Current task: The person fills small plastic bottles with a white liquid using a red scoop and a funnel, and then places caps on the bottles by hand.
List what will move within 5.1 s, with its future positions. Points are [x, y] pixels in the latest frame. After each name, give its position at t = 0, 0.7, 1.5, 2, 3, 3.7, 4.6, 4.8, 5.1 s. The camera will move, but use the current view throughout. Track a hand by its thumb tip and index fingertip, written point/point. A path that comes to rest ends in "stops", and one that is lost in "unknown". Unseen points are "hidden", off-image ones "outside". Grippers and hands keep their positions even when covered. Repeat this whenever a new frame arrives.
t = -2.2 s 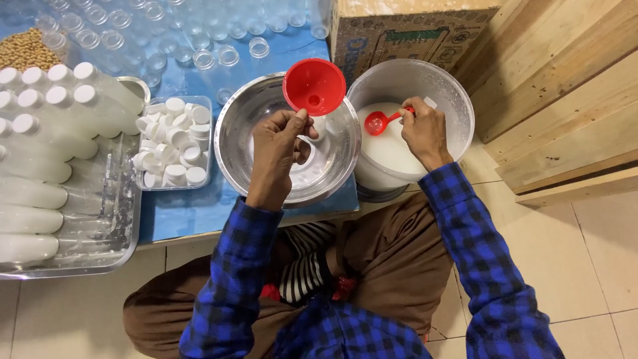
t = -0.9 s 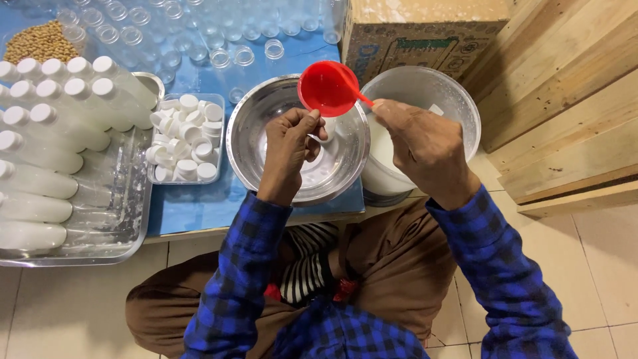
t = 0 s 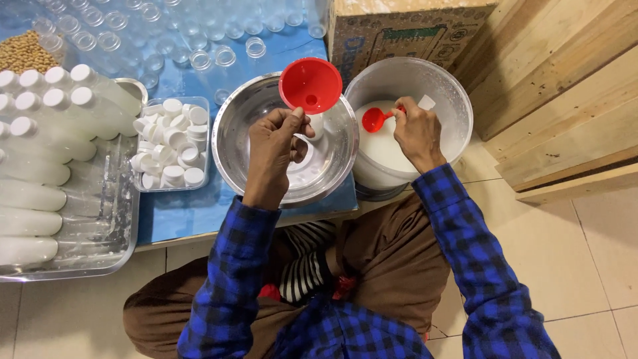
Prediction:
red long-handled scoop: [382, 117] [385, 113] [351, 64] [329, 88] [341, 85] [373, 58] [382, 108] [382, 106] [390, 84]
right hand: [394, 111]/[398, 107] [408, 101]/[409, 100] [399, 59]/[408, 49] [361, 110]/[356, 92] [387, 125]/[371, 121] [430, 102]/[425, 89] [398, 109]/[396, 105] [402, 105]/[400, 102] [429, 84]/[426, 78]

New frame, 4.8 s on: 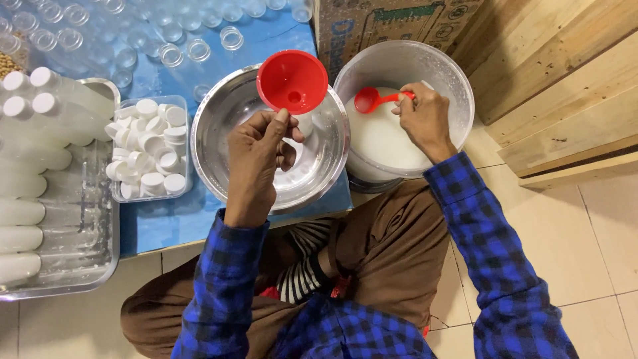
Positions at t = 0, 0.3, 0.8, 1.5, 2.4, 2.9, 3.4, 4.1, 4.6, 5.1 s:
red plastic funnel: [292, 83] [294, 87] [290, 97] [290, 92] [293, 91] [289, 89] [287, 93] [290, 91] [288, 86] [247, 143]
red long-handled scoop: [380, 99] [387, 77] [334, 73] [349, 46] [383, 107] [389, 88] [339, 50] [319, 87] [322, 74] [280, 136]
left hand: [284, 109]/[292, 123] [283, 117]/[291, 127] [283, 119]/[291, 130] [280, 112]/[289, 128] [282, 114]/[289, 129] [278, 110]/[287, 125] [278, 114]/[285, 125] [281, 110]/[290, 125] [279, 107]/[288, 123] [239, 158]/[249, 173]
right hand: [401, 98]/[399, 95] [431, 77]/[427, 71] [388, 97]/[384, 78] [407, 94]/[398, 84] [401, 108]/[398, 103] [432, 82]/[426, 80] [406, 77]/[408, 61] [364, 116]/[352, 111] [375, 116]/[366, 106] [324, 170]/[321, 155]

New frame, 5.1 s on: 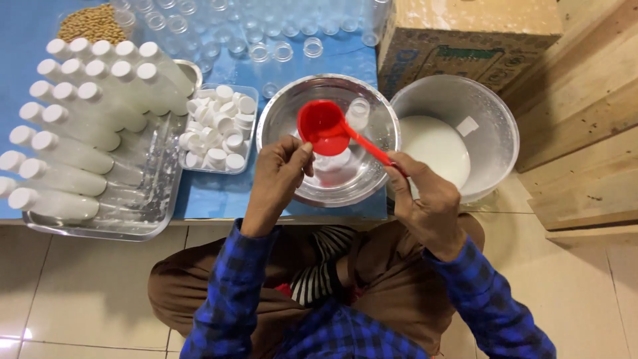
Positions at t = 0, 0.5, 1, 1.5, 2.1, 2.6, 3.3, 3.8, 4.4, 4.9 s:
red plastic funnel: [323, 132] [306, 159] [294, 150] stops
red long-handled scoop: [349, 133] [330, 159] [316, 152] [349, 161] stops
white bottle cap: hidden hidden hidden hidden [202, 91] [206, 99] [356, 98] [355, 100] [355, 103] [354, 97]
left hand: [308, 145]/[312, 160] [312, 161]/[301, 166] [243, 141]/[240, 133] [202, 137]/[197, 115] [195, 130]/[194, 115] [203, 107]/[207, 99] [360, 125]/[345, 92] [361, 117]/[356, 102] [362, 115]/[357, 106] [362, 112]/[356, 103]
right hand: [387, 167]/[388, 153] [362, 175]/[366, 164] [315, 152]/[317, 150] [213, 124]/[212, 111] [214, 110]/[200, 98] [215, 108]/[189, 88] [356, 106]/[350, 83] [355, 109]/[347, 93] [361, 107]/[344, 97] [357, 105]/[350, 88]

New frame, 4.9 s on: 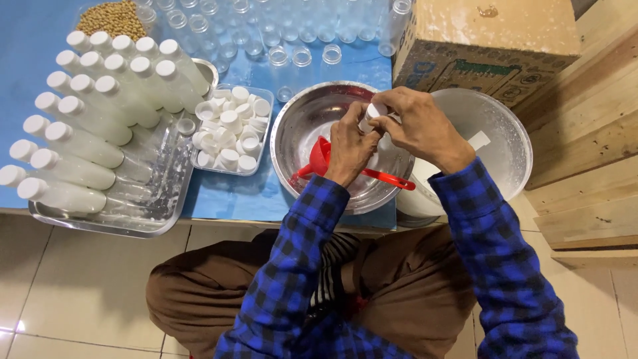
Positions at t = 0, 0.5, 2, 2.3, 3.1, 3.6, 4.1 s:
white bottle cap: [377, 111] [377, 114] [376, 110] [378, 113] [374, 113] [370, 111] [365, 101]
left hand: [383, 126]/[377, 117] [384, 124]/[376, 116] [383, 126]/[374, 119] [383, 125]/[374, 118] [375, 129]/[372, 118] [369, 133]/[368, 115] [363, 130]/[358, 90]
right hand: [379, 119]/[373, 102] [376, 122]/[366, 104] [368, 119]/[378, 105] [374, 123]/[368, 100] [367, 120]/[368, 102] [365, 123]/[364, 102] [364, 114]/[359, 85]

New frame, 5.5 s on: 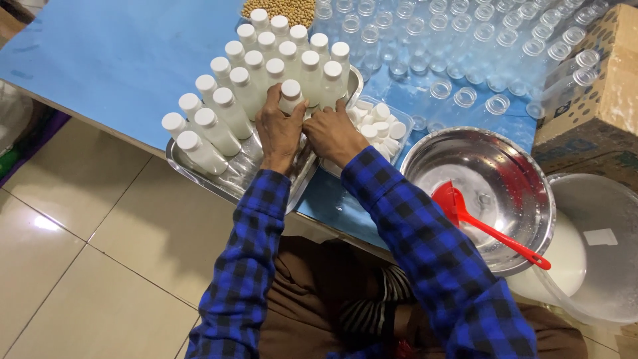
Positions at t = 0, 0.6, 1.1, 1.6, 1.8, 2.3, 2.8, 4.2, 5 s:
small clear plastic bottle: [291, 101] [299, 99] [302, 93] [303, 103] stops
white bottle cap: [290, 89] [298, 85] [301, 78] [302, 87] stops
small clear plastic bottle: [486, 116] [486, 116] [486, 116] [486, 116] [486, 116] [486, 116] [486, 116] [506, 129] [543, 213]
left hand: [308, 104]/[286, 86] [309, 115]/[292, 108] [308, 114]/[295, 115] [299, 118]/[293, 117] [291, 116]/[290, 118] [299, 134]/[299, 131] [306, 132]/[314, 120] [492, 144]/[498, 130] [514, 202]/[522, 182]
right hand: [312, 133]/[315, 136] [316, 128]/[312, 116] [313, 128]/[305, 114] [305, 129]/[301, 129] [306, 130]/[301, 127] [324, 126]/[321, 128] [311, 120]/[310, 126] [508, 134]/[514, 105] [520, 203]/[541, 182]

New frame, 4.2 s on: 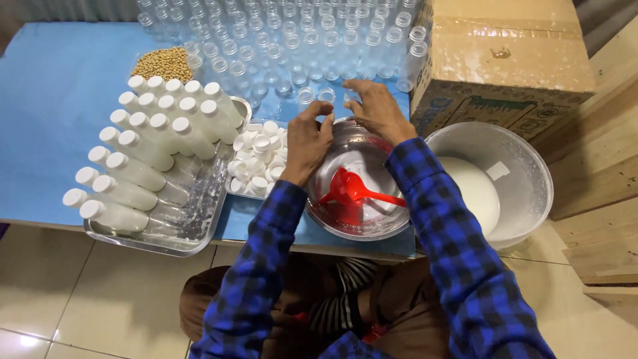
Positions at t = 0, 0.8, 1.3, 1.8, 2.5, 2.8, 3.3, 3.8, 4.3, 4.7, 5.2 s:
red plastic funnel: [339, 186] [339, 186] [342, 188] [343, 187] [336, 182] [324, 174] [343, 149] [380, 133] [380, 139] [376, 138] [375, 137]
red long-handled scoop: [372, 194] [372, 194] [372, 194] [369, 196] [367, 181] [383, 190] [408, 207] [485, 175] [463, 198] [467, 171] [453, 188]
small clear plastic bottle: [350, 103] [380, 158] [383, 164] stops
left hand: [328, 118]/[330, 106] [350, 157]/[348, 140] [348, 179]/[331, 178] [346, 187]/[340, 198] [324, 182]/[324, 197] [309, 176]/[312, 191] [321, 158]/[326, 173] [356, 140]/[360, 156] [364, 146]/[362, 157] stops
right hand: [350, 105]/[345, 82] [370, 157]/[377, 134] [376, 163]/[390, 134] [385, 202]/[392, 198] [403, 209]/[402, 207] [410, 221]/[414, 219] [427, 232]/[430, 228] [480, 217]/[486, 207] [475, 204]/[480, 204] [476, 192]/[475, 185] [463, 198]/[459, 195]

